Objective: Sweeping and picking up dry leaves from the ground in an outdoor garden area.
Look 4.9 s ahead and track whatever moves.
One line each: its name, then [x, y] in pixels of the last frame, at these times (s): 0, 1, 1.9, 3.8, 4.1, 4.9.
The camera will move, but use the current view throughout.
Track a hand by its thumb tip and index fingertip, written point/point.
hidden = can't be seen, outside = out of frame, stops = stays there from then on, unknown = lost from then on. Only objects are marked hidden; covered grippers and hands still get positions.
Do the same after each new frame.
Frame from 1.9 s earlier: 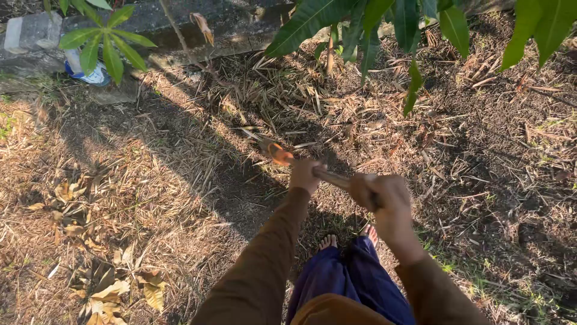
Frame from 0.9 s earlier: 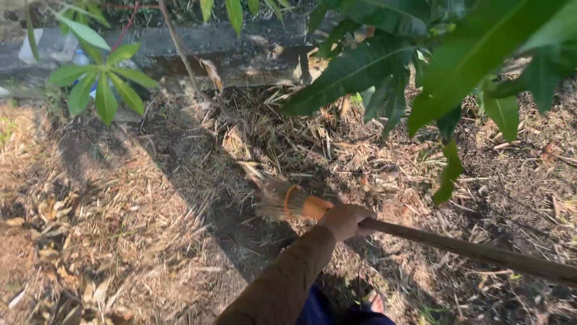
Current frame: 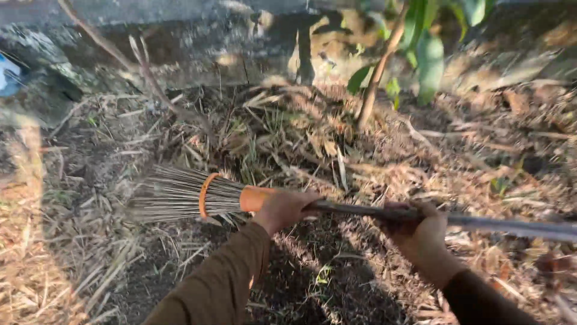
stick broom with orange bands: [252, 199] [268, 197] [306, 248] hidden [367, 258] hidden
left hand: [314, 209]/[317, 195] [322, 221]/[321, 212] [321, 269]/[334, 249] [232, 211]/[228, 195] [223, 200]/[222, 186] [228, 179]/[231, 165]
right hand: [418, 201]/[401, 201] [337, 227]/[342, 223] [353, 262]/[351, 242] unknown

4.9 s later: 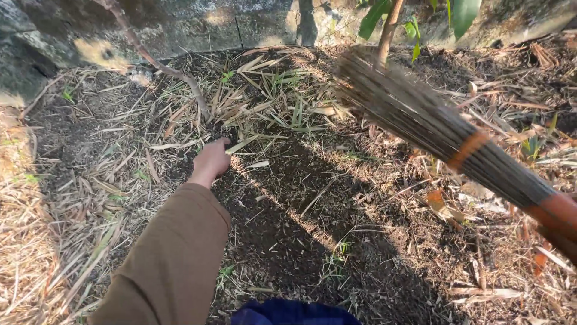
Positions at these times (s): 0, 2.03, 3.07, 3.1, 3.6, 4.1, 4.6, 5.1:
stick broom with orange bands: hidden [331, 61] [372, 158] [360, 167] [382, 201] [343, 198] [302, 195] [481, 183]
left hand: [224, 158]/[227, 143] [221, 170]/[218, 155] [209, 173]/[210, 149] [209, 173]/[208, 152] [227, 173]/[228, 167] [216, 177]/[217, 168] [197, 192]/[191, 185] [209, 187]/[206, 178]

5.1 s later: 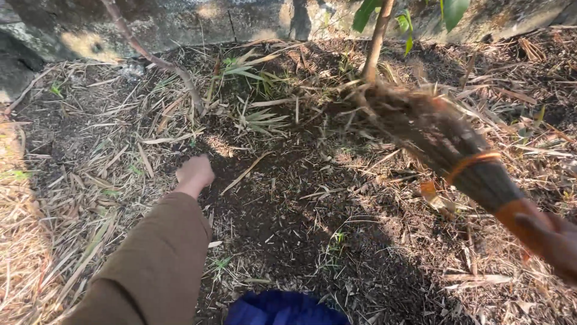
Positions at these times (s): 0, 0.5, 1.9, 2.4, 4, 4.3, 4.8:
stick broom with orange bands: [471, 169] [308, 175] [314, 177] [443, 167] [387, 205] [301, 288] hidden
left hand: [204, 176]/[200, 168] [198, 176]/[190, 161] [196, 181]/[197, 171] [197, 184]/[196, 173] [168, 165]/[172, 155] [156, 145]/[162, 140] [210, 142]/[213, 138]
right hand: [504, 219]/[514, 226] [367, 220]/[378, 212] [342, 215]/[355, 206] [462, 236]/[484, 239] [453, 292]/[458, 259] [382, 320]/[373, 286] unknown

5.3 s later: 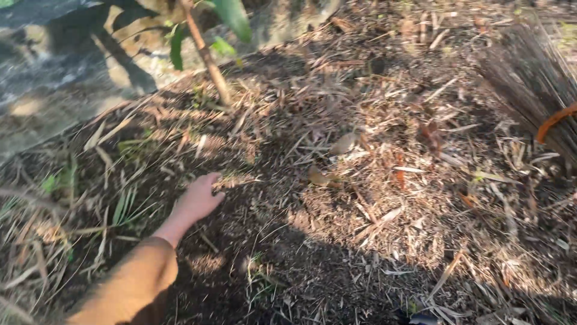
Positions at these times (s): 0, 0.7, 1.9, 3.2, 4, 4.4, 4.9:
stick broom with orange bands: hidden [556, 170] outside [461, 120] [564, 5] outside [413, 22]
left hand: [221, 193]/[216, 173] [377, 237]/[362, 178] [368, 164]/[359, 126] [277, 169]/[245, 149] [332, 167]/[312, 141] [310, 152]/[298, 130] [331, 115]/[319, 96]

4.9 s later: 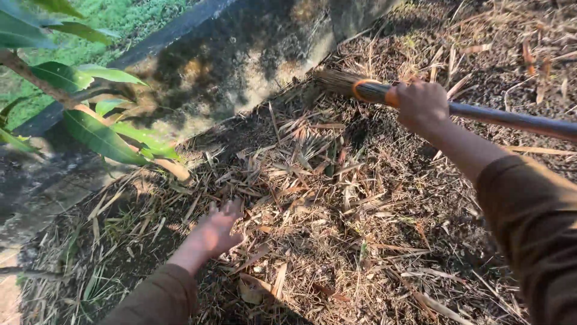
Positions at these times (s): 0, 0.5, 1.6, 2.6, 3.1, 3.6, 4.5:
stick broom with orange bands: [383, 94] [386, 160] [382, 132] [407, 204] [457, 187] [506, 171] [423, 152]
left hand: [242, 235]/[239, 205] [259, 229]/[264, 214] [227, 225]/[213, 197] [298, 207]/[311, 182] [268, 180]/[272, 181] [263, 228]/[254, 188] [248, 234]/[272, 209]
right hand: [409, 101]/[410, 97] [433, 159]/[423, 140] [477, 168]/[473, 141] [514, 299]/[514, 254] unknown

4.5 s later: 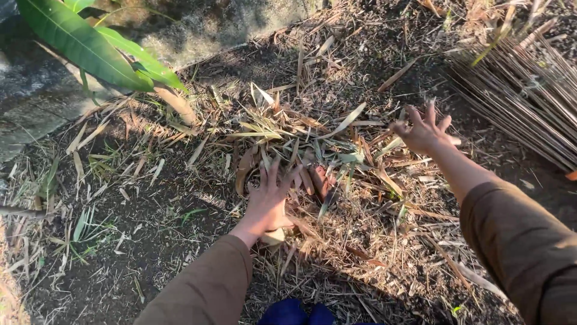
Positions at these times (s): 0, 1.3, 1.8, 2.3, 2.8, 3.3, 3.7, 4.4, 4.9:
pile of dry leaves: [302, 162] [281, 160] [295, 174] [306, 175] [301, 177] [300, 179] [299, 184] [273, 169] [274, 169]
left hand: [266, 192]/[299, 167] [284, 219]/[299, 168] [275, 218]/[282, 182] [275, 221]/[282, 187] [279, 227]/[281, 188] [274, 231]/[276, 191] [265, 243]/[282, 185] [274, 278]/[266, 213] [293, 289]/[274, 242]
right hand: [389, 125]/[406, 107] [301, 186]/[299, 182] [357, 165]/[349, 157] [380, 225]/[418, 194] [322, 259]/[366, 218] [332, 273]/[349, 217] [332, 246]/[336, 225] [267, 175]/[294, 125] [363, 168]/[377, 146]

